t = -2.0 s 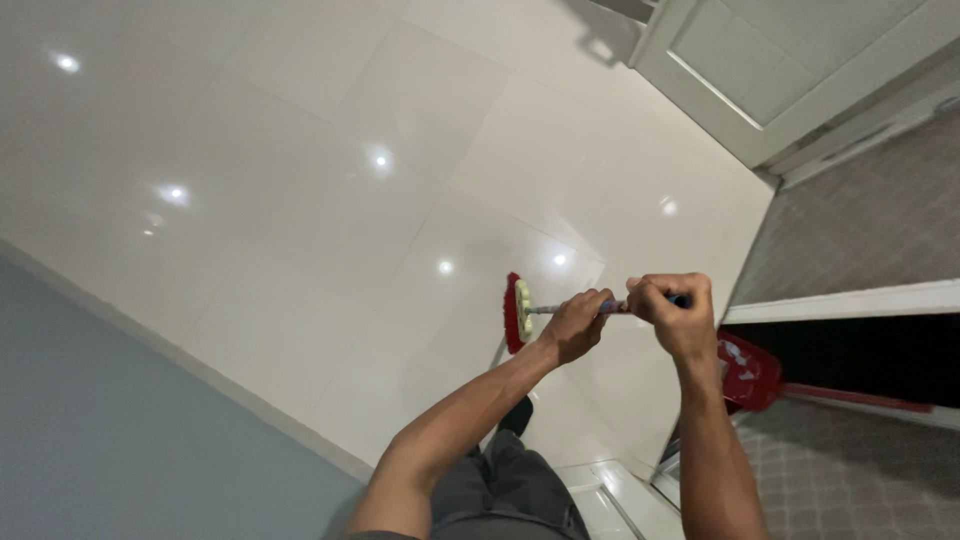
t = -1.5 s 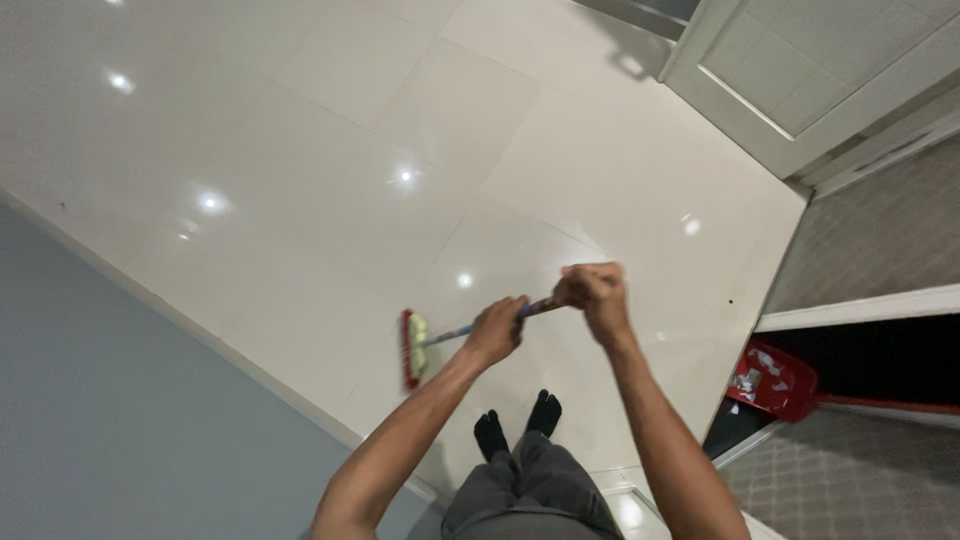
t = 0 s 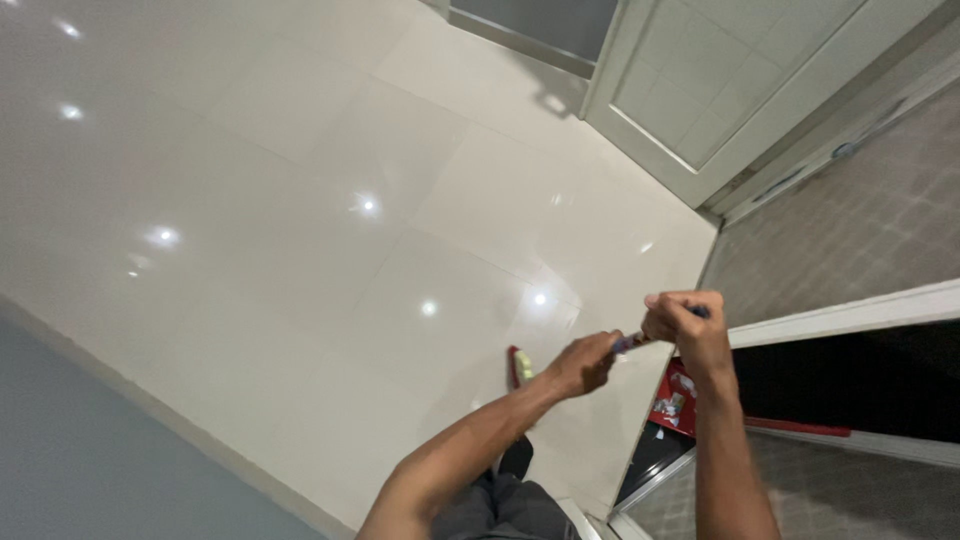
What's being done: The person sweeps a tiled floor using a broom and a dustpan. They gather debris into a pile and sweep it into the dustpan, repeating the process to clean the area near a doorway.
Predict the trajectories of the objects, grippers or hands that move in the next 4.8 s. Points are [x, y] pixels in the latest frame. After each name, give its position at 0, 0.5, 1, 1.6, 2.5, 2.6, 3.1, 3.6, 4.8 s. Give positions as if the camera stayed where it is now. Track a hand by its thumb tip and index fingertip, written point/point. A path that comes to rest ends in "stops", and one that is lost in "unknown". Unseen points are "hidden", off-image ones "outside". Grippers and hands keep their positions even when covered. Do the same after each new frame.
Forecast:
red-bristled broom with colorful handle: [534, 369] [386, 373] [558, 327] [657, 332] [551, 259] [589, 272] [667, 282] [606, 146] [733, 190]
left hand: [609, 357]/[616, 347] [441, 370]/[452, 361] [606, 347]/[619, 342] [712, 371]/[738, 360] [577, 303]/[596, 304] [622, 319]/[639, 321] [722, 353]/[745, 344] [616, 198]/[638, 198] [763, 259]/[795, 261]
right hand: [651, 297]/[676, 329] [494, 349]/[501, 367] [688, 332]/[673, 347] [838, 337]/[824, 365] [651, 318]/[641, 317] [705, 335]/[693, 334] [851, 313]/[828, 338] [693, 194]/[679, 196] [909, 196]/[891, 202]

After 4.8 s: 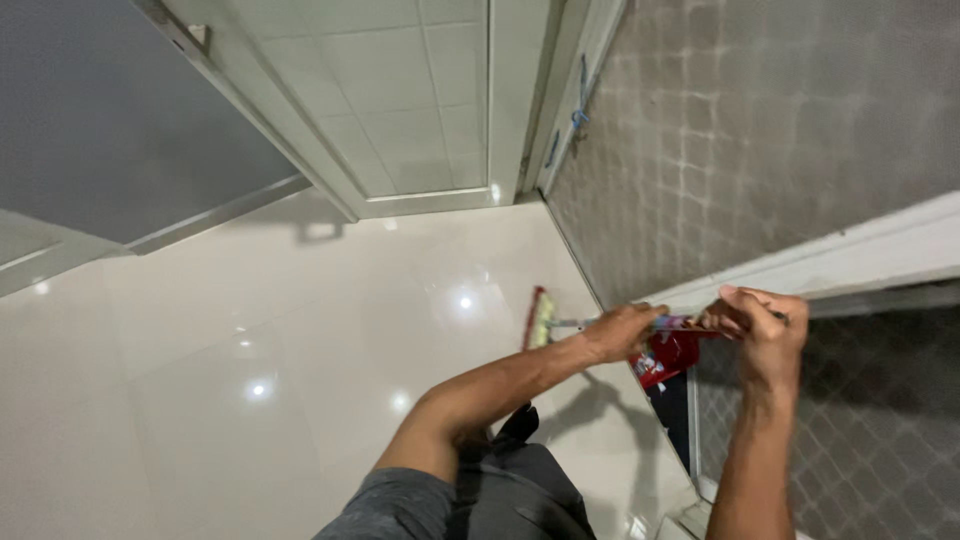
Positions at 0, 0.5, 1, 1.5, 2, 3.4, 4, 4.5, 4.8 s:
red-bristled broom with colorful handle: [573, 322] [391, 219] [475, 209] [571, 245] [583, 215] [623, 345] [433, 334] [504, 362] [651, 414]
left hand: [643, 333]/[666, 313] [439, 249]/[453, 237] [516, 250]/[537, 236] [609, 298]/[634, 289] [609, 266]/[628, 261] [695, 381]/[711, 365] [497, 353]/[506, 343] [554, 383]/[562, 375] [692, 438]/[704, 426]
right hand: [728, 289]/[721, 303] [490, 220]/[480, 231] [578, 217]/[572, 238] [702, 282]/[691, 308] [689, 278]/[678, 283] [788, 349]/[778, 356] [574, 340]/[562, 357] [623, 388]/[612, 406] [807, 466]/[794, 487]

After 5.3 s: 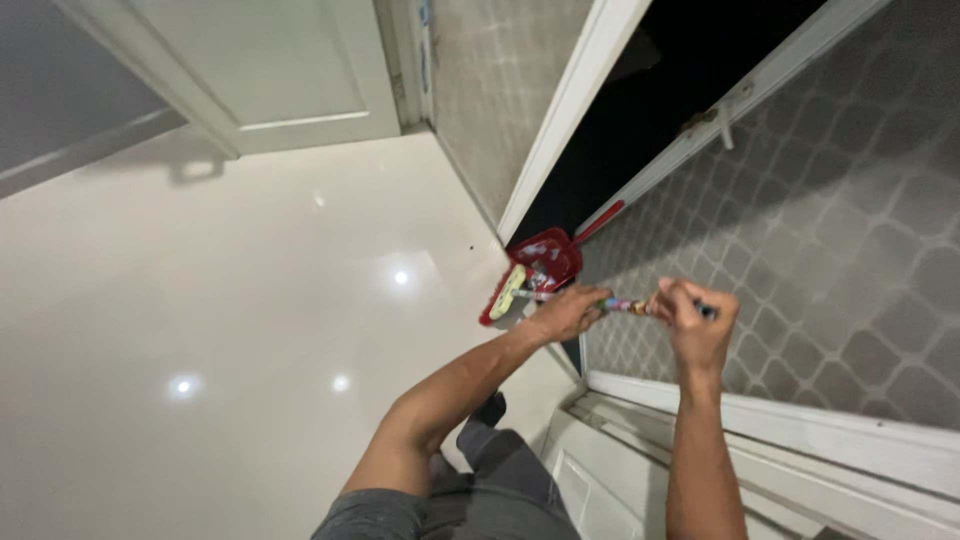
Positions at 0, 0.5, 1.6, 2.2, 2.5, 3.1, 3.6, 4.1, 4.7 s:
red-bristled broom with colorful handle: [537, 295] [370, 416] [541, 269] [567, 220] [562, 258] [527, 354] [510, 348] [583, 230] [560, 429]
left hand: [602, 313]/[610, 297] [454, 379]/[458, 362] [582, 268]/[589, 246] [573, 233]/[574, 220] [631, 232]/[633, 234] [613, 328]/[573, 319] [566, 298]/[531, 291] [573, 208]/[557, 205] [621, 377]/[601, 366]
right hand: [666, 282]/[659, 305] [511, 319]/[518, 341] [613, 225]/[629, 243] [627, 228]/[645, 200] [546, 284]/[586, 255] [518, 343]/[513, 349] [502, 340]/[494, 354] [530, 218]/[548, 216] [540, 413]/[534, 423]

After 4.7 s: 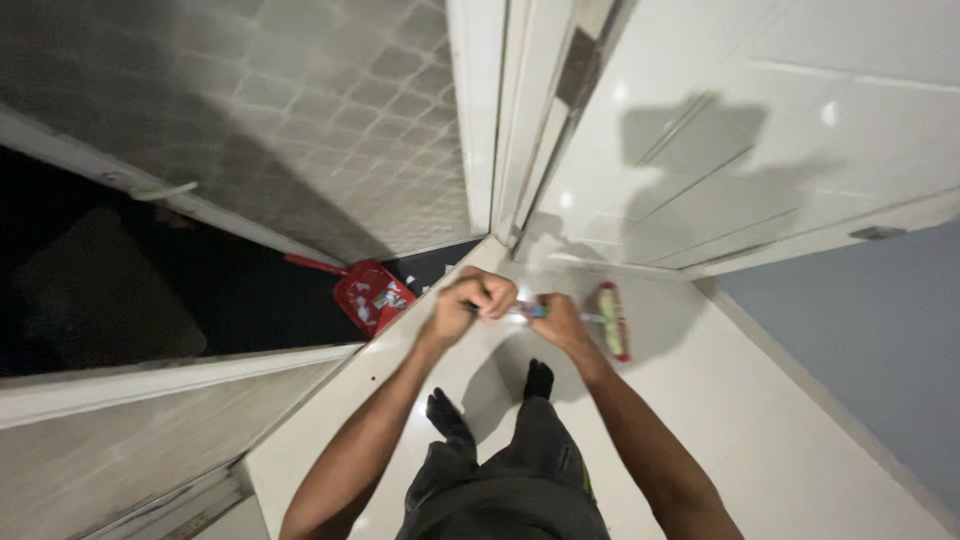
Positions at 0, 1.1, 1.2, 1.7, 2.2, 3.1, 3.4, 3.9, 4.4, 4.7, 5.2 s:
red-bristled broom with colorful handle: [540, 310] [452, 283] [430, 276] [410, 274] [413, 267] [518, 326] [673, 332] [695, 324] [538, 330] [408, 315] [485, 355]
left hand: [481, 295]/[474, 309] [344, 281]/[340, 294] [303, 280]/[305, 288] [307, 298]/[305, 309] [295, 291]/[291, 307] [381, 304]/[388, 321] [598, 313]/[585, 332] [635, 316]/[624, 333] [436, 316]/[431, 338] [288, 337]/[286, 342] [350, 351]/[363, 364]
right hand: [528, 312]/[538, 315] [416, 292]/[412, 285] [403, 288]/[402, 282] [390, 292]/[385, 285] [399, 291]/[398, 277] [471, 319]/[473, 310] [609, 329]/[623, 331] [641, 325]/[642, 314] [494, 335]/[494, 327] [370, 319]/[365, 314] [440, 339]/[445, 331]

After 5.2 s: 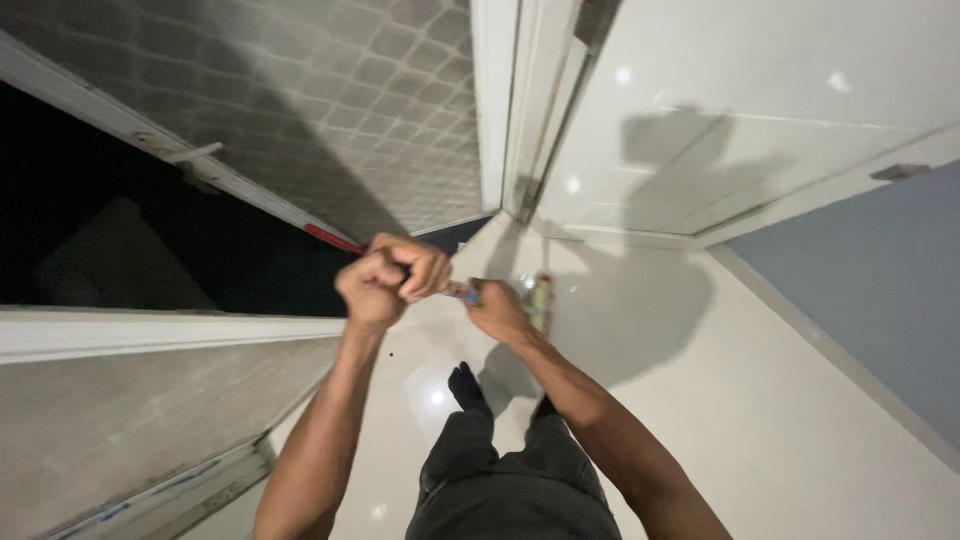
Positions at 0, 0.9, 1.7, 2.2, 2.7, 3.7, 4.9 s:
red-bristled broom with colorful handle: [511, 299] [541, 347] [472, 398] [621, 486] [426, 415] [513, 537] [322, 360]
left hand: [389, 271]/[399, 290] [455, 296]/[444, 313] [419, 374]/[418, 382] [559, 426]/[550, 449] [369, 401]/[355, 402] [468, 471]/[461, 496] [386, 426]/[361, 425]
right hand: [462, 295]/[467, 288] [481, 323]/[491, 325] [451, 345]/[450, 344] [567, 430]/[577, 435] [396, 371]/[401, 362] [491, 463]/[512, 481] [347, 376]/[355, 365]

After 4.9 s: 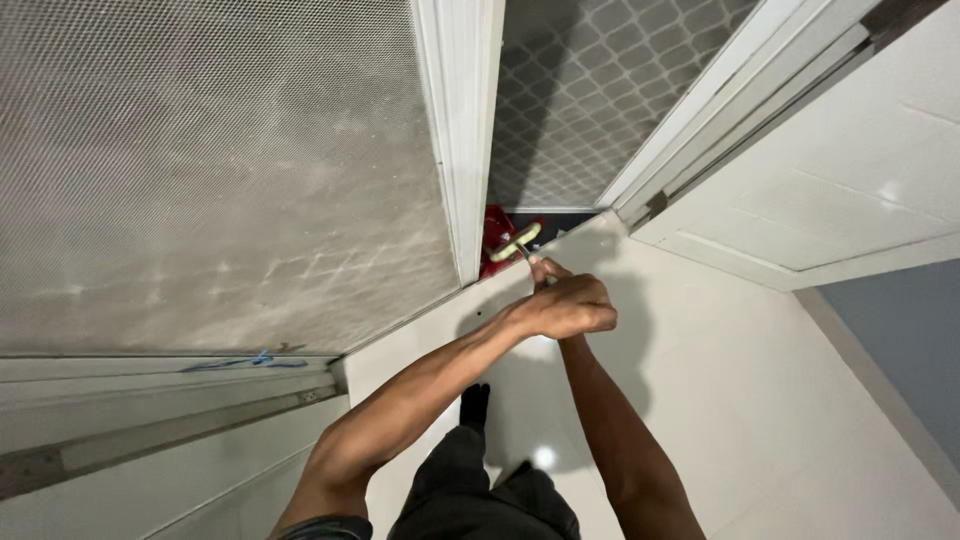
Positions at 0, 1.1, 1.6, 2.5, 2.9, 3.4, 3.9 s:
red-bristled broom with colorful handle: [528, 258] [590, 500] [527, 287] [572, 538] [534, 530] [486, 342] [501, 300]
left hand: [601, 320]/[577, 314] [622, 424]/[598, 431] [578, 322]/[552, 313] [599, 434]/[575, 450] [576, 436]/[545, 448] [530, 331]/[525, 329] [529, 384]/[504, 376]
right hand: [528, 286]/[535, 279] [569, 430]/[578, 447] [521, 293]/[523, 288] [556, 455]/[570, 484] [534, 450]/[536, 476] [501, 306]/[510, 291] [512, 305]/[516, 320]

